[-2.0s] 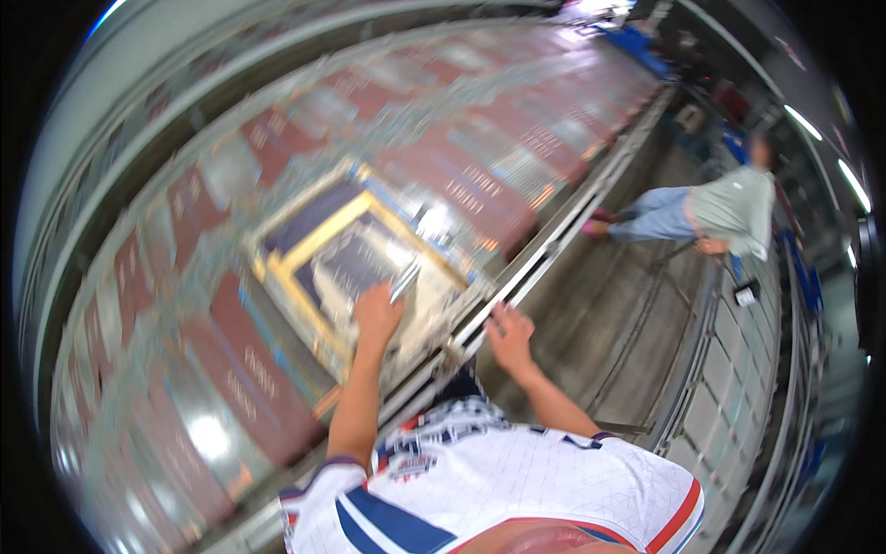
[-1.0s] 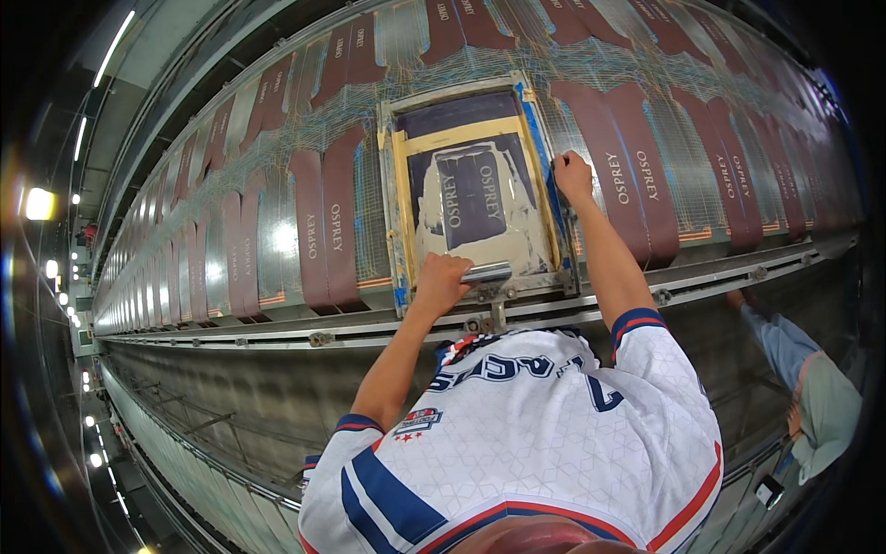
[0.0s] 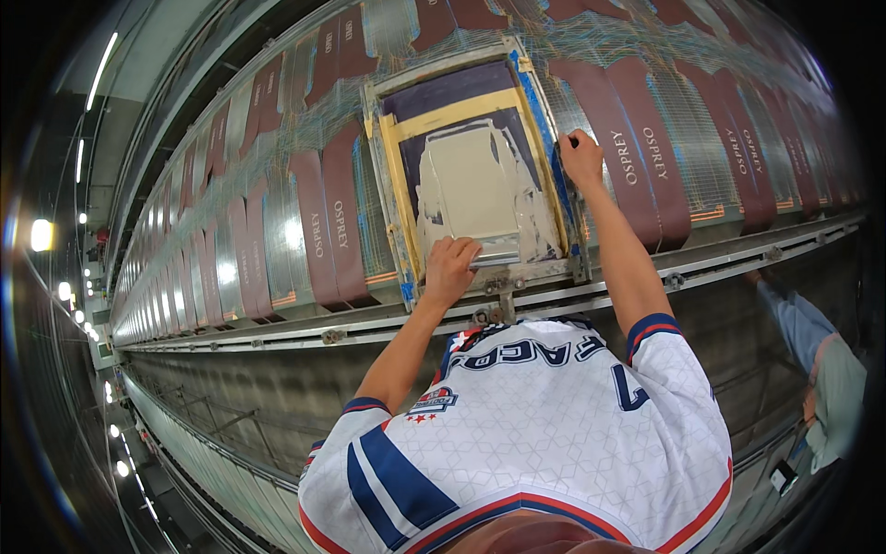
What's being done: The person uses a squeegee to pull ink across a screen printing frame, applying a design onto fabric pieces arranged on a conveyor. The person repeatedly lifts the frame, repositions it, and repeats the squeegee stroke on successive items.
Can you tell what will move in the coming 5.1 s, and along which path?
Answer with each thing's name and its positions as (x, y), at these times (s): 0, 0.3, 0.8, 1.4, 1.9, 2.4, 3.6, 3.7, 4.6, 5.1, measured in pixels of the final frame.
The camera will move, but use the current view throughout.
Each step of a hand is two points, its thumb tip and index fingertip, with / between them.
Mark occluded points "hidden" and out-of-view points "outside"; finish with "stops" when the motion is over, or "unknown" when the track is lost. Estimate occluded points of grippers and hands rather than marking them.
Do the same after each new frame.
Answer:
metal screen printing frame with yellow and blue tape: (471, 172) (475, 174) (473, 177) (473, 177) (473, 177) (473, 177) (473, 177) (473, 177) (354, 206) (354, 210)
metal-handled squeegee: (483, 259) (485, 248) (470, 134) (493, 244) (467, 121) (495, 250) (493, 241) (488, 240) (355, 269) (346, 267)
left hand: (469, 257)/(477, 244) (478, 255)/(474, 244) (459, 150)/(455, 137) (480, 248)/(480, 241) (459, 133)/(454, 128) (476, 252)/(478, 242) (478, 245)/(477, 240) (477, 248)/(477, 240) (353, 274)/(349, 267) (344, 275)/(339, 267)
right hand: (561, 134)/(568, 141) (562, 134)/(569, 143) (484, 137)/(489, 128) (515, 242)/(510, 233) (488, 130)/(488, 122) (518, 242)/(508, 234) (507, 235)/(507, 212) (529, 172)/(539, 152) (421, 175)/(428, 175) (413, 181)/(420, 181)

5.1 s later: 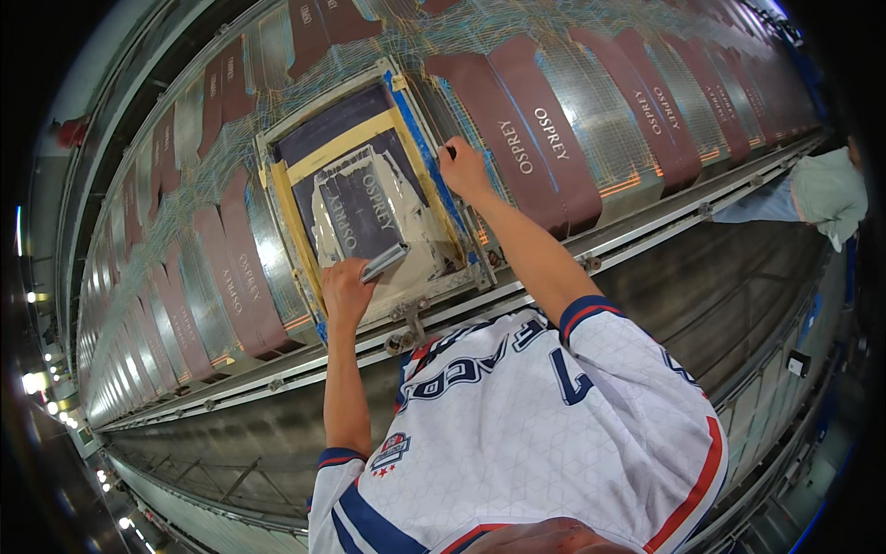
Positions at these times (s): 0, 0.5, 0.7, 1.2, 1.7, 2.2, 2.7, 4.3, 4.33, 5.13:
metal-handled squeegee: (377, 266) (396, 290) (381, 246) (353, 170) (379, 285) (373, 267) (387, 282) (388, 278) stops
left hand: (374, 276)/(367, 268) (387, 300)/(382, 291) (377, 258)/(366, 251) (346, 188)/(338, 178) (375, 289)/(371, 283) (378, 279)/(362, 269) (389, 290)/(377, 282) (385, 290)/(377, 277) stops
right hand: (439, 153)/(444, 154) (451, 156)/(456, 146) (451, 156)/(457, 143) (519, 253)/(525, 235) (505, 244)/(505, 236) (499, 255)/(500, 240) (496, 261)/(496, 258) stops

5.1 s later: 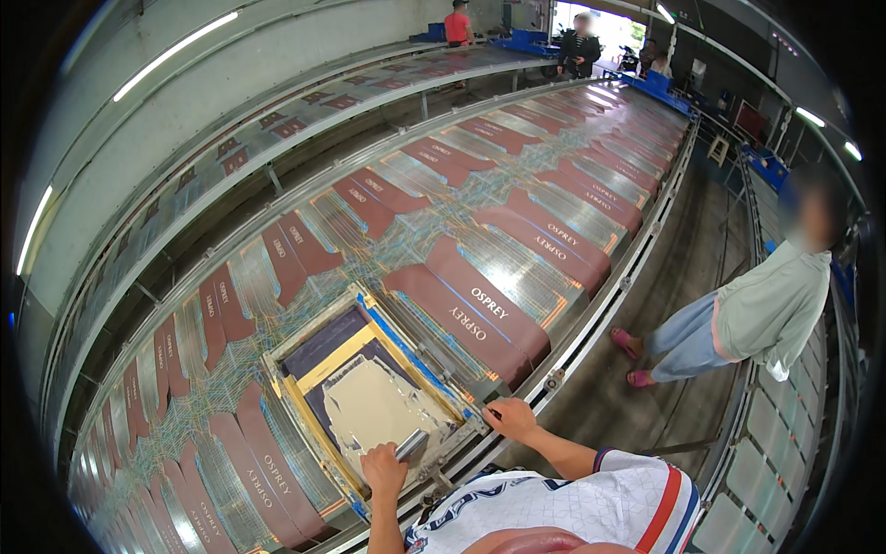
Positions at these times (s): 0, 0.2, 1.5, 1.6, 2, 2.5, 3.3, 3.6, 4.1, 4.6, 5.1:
metal screen printing frame with yellow and blue tape: (371, 392) (371, 392) (371, 392) (371, 392) (371, 392) (371, 392) (371, 392) (371, 392) (371, 392) (381, 377) (286, 446)
metal-handled squeegee: (406, 449) (404, 450) (345, 362) (352, 371) (407, 443) (347, 367) (378, 404) (349, 363) (409, 442) (408, 419) (306, 497)
left hand: (405, 459)/(395, 450) (404, 461)/(395, 451) (341, 373)/(336, 369) (348, 384)/(343, 379) (398, 453)/(394, 450) (341, 377)/(336, 375) (373, 416)/(367, 415) (346, 375)/(339, 374) (400, 456)/(399, 446) (411, 435)/(402, 430) (307, 508)/(298, 504)
right hand: (486, 411)/(489, 411) (486, 408)/(488, 407) (359, 363)/(359, 356) (371, 374)/(368, 367) (423, 438)/(417, 433) (363, 365)/(362, 360) (395, 401)/(391, 394) (366, 365)/(363, 356) (405, 419)/(394, 393) (418, 307)/(430, 308) (325, 402)/(333, 401)

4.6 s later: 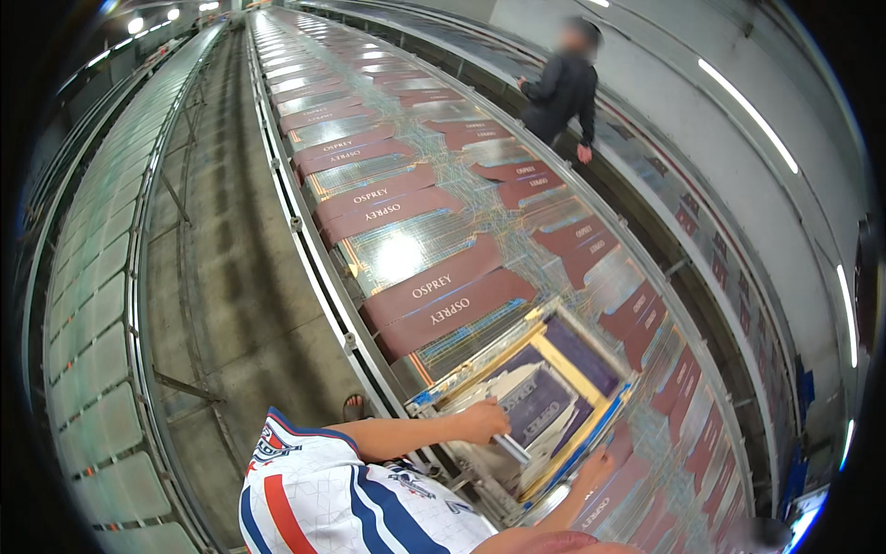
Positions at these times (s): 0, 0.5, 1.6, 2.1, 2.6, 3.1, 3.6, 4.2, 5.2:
metal screen printing frame with yellow and blue tape: (529, 409) (462, 309) (455, 308) (455, 308) (455, 308) (455, 308) (455, 308) (455, 308) (448, 300)
metal-handled squeegee: (507, 443) (424, 334) (483, 291) (477, 296) (438, 326) (489, 293) (417, 342) (485, 298) (401, 323)
left hand: (489, 444)/(496, 438) (409, 331)/(415, 323) (470, 289)/(475, 280) (466, 294)/(473, 287) (427, 317)/(431, 311) (477, 294)/(484, 283) (406, 329)/(408, 327) (471, 298)/(477, 289) (387, 313)/(400, 310)
right hand: (601, 446)/(596, 454) (520, 363)/(519, 370) (512, 313)/(523, 316) (478, 311)/(484, 311) (440, 339)/(446, 338) (486, 308)/(494, 305) (420, 359)/(426, 353) (482, 311)/(489, 309) (519, 351)/(518, 363)

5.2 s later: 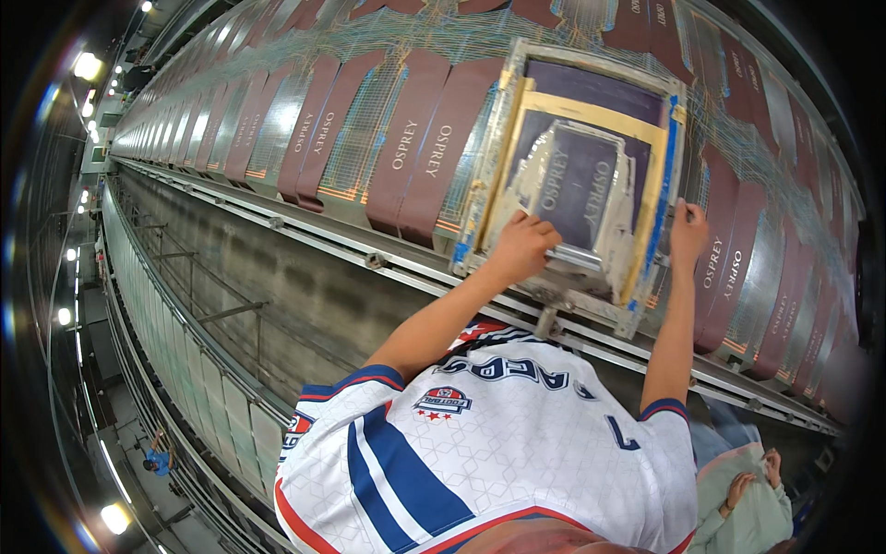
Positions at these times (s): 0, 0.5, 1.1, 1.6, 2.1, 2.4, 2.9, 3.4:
metal screen printing frame with yellow and blue tape: (579, 183) (432, 139) stops
metal-handled squeegee: (565, 255) (407, 212) (442, 117) (446, 117) (439, 136) (453, 92) (416, 208) (453, 98)
left hand: (541, 252)/(555, 243) (393, 213)/(393, 204) (430, 129)/(429, 115) (437, 126)/(434, 114) (429, 146)/(425, 133) (444, 103)/(440, 92) (405, 212)/(404, 200) (445, 110)/(440, 95)
right hand: (679, 200)/(680, 209) (535, 141)/(541, 151) (508, 133)/(525, 131) (458, 130)/(464, 123) (451, 148)/(456, 139) (461, 106)/(467, 97) (427, 217)/(428, 207) (462, 111)/(469, 103)

